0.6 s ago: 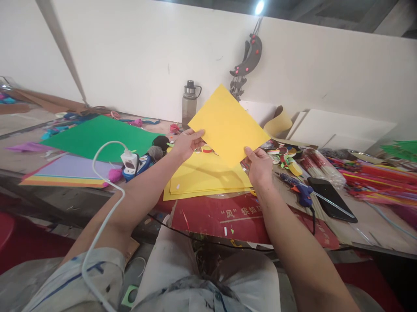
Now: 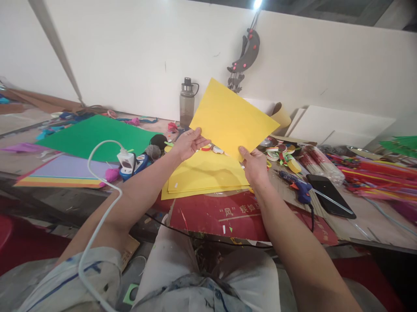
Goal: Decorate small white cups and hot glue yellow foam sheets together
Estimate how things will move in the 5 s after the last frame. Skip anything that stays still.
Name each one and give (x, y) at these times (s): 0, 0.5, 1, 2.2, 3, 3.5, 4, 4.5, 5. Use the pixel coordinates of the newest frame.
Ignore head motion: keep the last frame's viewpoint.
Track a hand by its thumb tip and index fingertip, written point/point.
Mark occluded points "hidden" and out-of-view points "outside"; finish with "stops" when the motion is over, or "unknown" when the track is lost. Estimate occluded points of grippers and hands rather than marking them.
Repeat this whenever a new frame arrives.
yellow foam sheet: (231, 120) (237, 121) (234, 128) (236, 125) (242, 129) (226, 145) (233, 144) (224, 140) (223, 142)
left hand: (201, 126)/(198, 133) (207, 137)/(205, 136) (208, 134)/(207, 138) (215, 152)/(215, 147) (215, 142)/(211, 145) (206, 146)/(213, 143) (216, 160)/(218, 153) (209, 139)/(207, 142) (209, 139)/(206, 142)
right hand: (237, 147)/(238, 145) (253, 142)/(252, 143) (252, 143)/(253, 144) (243, 144)/(247, 146) (236, 145)/(240, 150) (244, 138)/(233, 147) (232, 150)/(233, 149) (230, 153)/(225, 153) (233, 148)/(230, 152)

